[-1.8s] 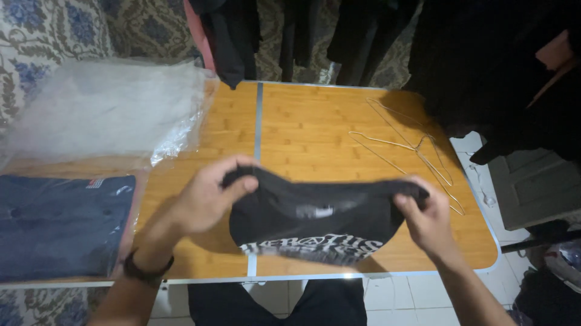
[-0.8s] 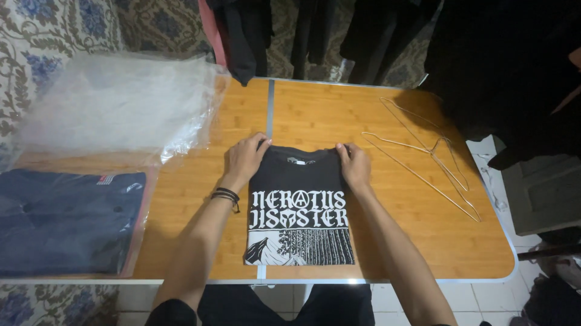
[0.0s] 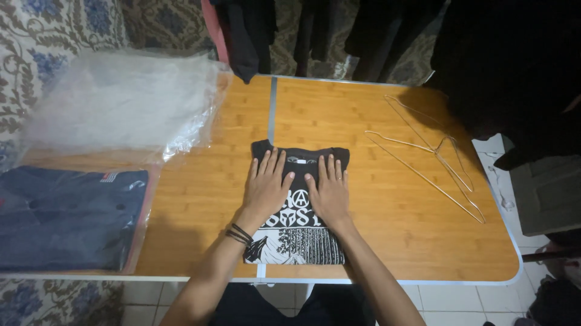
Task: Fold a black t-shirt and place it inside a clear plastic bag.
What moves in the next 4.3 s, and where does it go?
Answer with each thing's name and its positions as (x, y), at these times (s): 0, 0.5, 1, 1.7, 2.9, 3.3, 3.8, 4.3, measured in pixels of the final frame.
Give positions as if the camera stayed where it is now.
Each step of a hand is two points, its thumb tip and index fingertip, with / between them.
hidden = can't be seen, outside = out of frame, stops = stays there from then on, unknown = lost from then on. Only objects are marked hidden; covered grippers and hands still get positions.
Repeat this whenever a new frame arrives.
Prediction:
left hand: (292, 175)/(281, 152) (299, 179)/(291, 154) (286, 173)/(267, 150) (292, 178)/(293, 162) (292, 178)/(293, 163) (292, 179)/(293, 162) (291, 179)/(293, 162) (283, 169)/(264, 146)
right hand: (308, 176)/(323, 157) (308, 178)/(322, 158) (320, 167)/(337, 149) (307, 169)/(308, 163) (398, 288)/(400, 277) (410, 313)/(399, 293) (394, 279)/(394, 276) (315, 163)/(327, 147)

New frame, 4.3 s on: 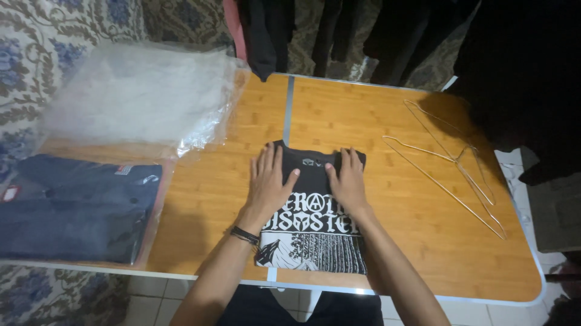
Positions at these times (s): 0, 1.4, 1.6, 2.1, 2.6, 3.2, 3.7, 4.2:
black printed t-shirt: (312, 209) (312, 209) (312, 209) (312, 209) (312, 208) (310, 208) (376, 216) (389, 224)
clear plastic bag: hidden (145, 97) (146, 97) (193, 118) (210, 165) (212, 165) (222, 168) (255, 176)
left hand: (296, 170)/(277, 146) (208, 136)/(199, 122) (190, 122)/(191, 118) (257, 169)/(263, 157) (269, 215)/(274, 204) (268, 217)/(275, 208) (277, 219)/(284, 210) (309, 228)/(312, 208)
right hand: (328, 165)/(341, 149) (252, 152)/(258, 129) (257, 146)/(264, 129) (297, 146)/(303, 130) (328, 193)/(358, 177) (324, 190)/(332, 179) (402, 197)/(415, 189) (324, 204)/(328, 220)

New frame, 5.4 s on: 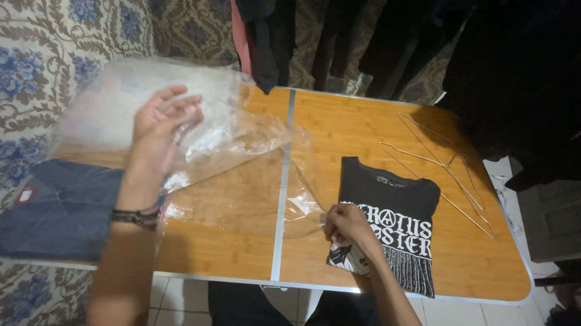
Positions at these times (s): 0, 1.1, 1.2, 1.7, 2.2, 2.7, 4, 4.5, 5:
clear plastic bag: (250, 190) (266, 185) (269, 184) (274, 185) (276, 179) (276, 185) (267, 174) stops
clear plastic bag: (218, 136) (212, 163) (212, 163) (213, 173) (232, 168) (258, 125) (173, 130) (200, 147) (200, 147)
left hand: (194, 109)/(187, 88) (332, 236)/(339, 230) (332, 244)/(339, 237) (228, 198)/(210, 181) (229, 198)/(204, 184) (218, 162)/(221, 162) (128, 116)/(114, 113) (180, 127)/(161, 106) (308, 224)/(306, 207)
right hand: (331, 214)/(329, 222) (335, 169)/(321, 177) (340, 165)/(319, 174) (320, 194)/(315, 166) (321, 194)/(310, 157) (326, 168)/(312, 127) (303, 171)/(298, 168) (366, 203)/(359, 193) (396, 224)/(433, 214)

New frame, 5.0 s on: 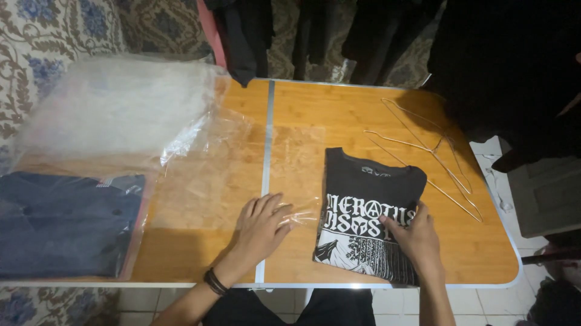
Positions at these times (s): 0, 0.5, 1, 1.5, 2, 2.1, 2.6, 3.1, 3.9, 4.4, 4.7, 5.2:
black printed t-shirt: (370, 216) (371, 218) (370, 218) (390, 213) (429, 212) (426, 210) (387, 218) (355, 240) (353, 216) (364, 201) (357, 210) (388, 217)
clear plastic bag: (245, 177) (266, 193) (283, 206) (286, 205) (289, 191) stops
left hand: (292, 224)/(288, 207) (300, 223)/(300, 217) (314, 281)/(304, 257) (315, 259)/(309, 243) (355, 222)/(342, 199) (359, 195)/(353, 182) (341, 181)/(349, 171) (325, 200)/(335, 194) (322, 199)/(305, 166) (332, 252)/(331, 241) (305, 248)/(308, 239) (348, 277)/(353, 276)
right hand: (382, 218)/(419, 204) (396, 223)/(410, 207) (396, 212)/(396, 210) (418, 200)/(412, 201) (464, 203)/(460, 185) (458, 203)/(453, 185) (455, 216)/(434, 189) (372, 207)/(363, 190) (377, 185)/(359, 173) (409, 164)/(377, 156) (409, 176)/(400, 164) (436, 185)/(418, 177)

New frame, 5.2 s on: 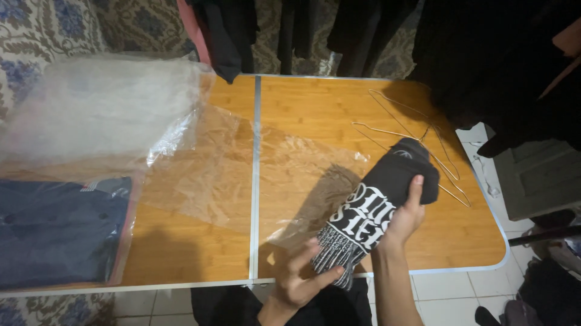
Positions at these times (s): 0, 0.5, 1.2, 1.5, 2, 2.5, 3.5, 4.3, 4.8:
black printed t-shirt: (374, 210) (419, 227) (402, 260) (382, 258) (355, 257) (331, 252) (332, 262) (332, 284) (368, 285)
clear plastic bag: (272, 192) (275, 189) (292, 179) (291, 186) (290, 189) (296, 188) (304, 179) (317, 201) (317, 193)
left hand: (337, 271)/(341, 270) (335, 232)/(320, 205) (297, 239)/(309, 213) (312, 237)/(312, 229) (302, 246)/(300, 240) (287, 233)/(297, 218) (333, 223)/(330, 220) (324, 214)/(322, 213) (331, 223)/(329, 219)
right hand: (421, 177)/(403, 169) (458, 189)/(410, 192) (414, 206)/(386, 206) (394, 203)/(370, 202) (363, 212)/(344, 211) (335, 240)/(328, 238) (326, 276)/(320, 257) (357, 310)/(356, 301) (386, 309)/(376, 268)

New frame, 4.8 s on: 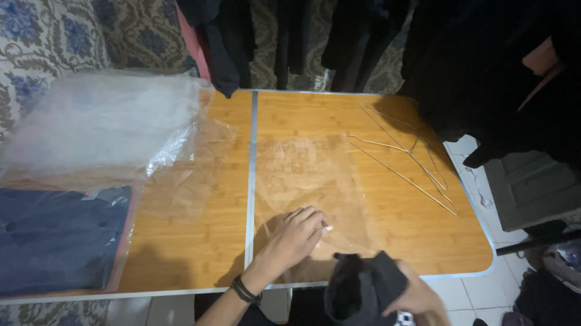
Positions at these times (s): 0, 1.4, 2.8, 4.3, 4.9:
black printed t-shirt: (363, 292) (318, 212) (342, 175) (348, 149) (354, 149)
clear plastic bag: (310, 199) (312, 176) (346, 184) (344, 166) (347, 170)
left hand: (325, 229)/(323, 225) (359, 221)/(368, 220) (309, 252)/(305, 242) (293, 227)/(285, 223) (284, 242)/(281, 242)
right hand: (382, 315)/(372, 274) (326, 181)/(320, 169) (367, 139)/(361, 141) (386, 110)/(383, 110) (391, 114)/(387, 114)

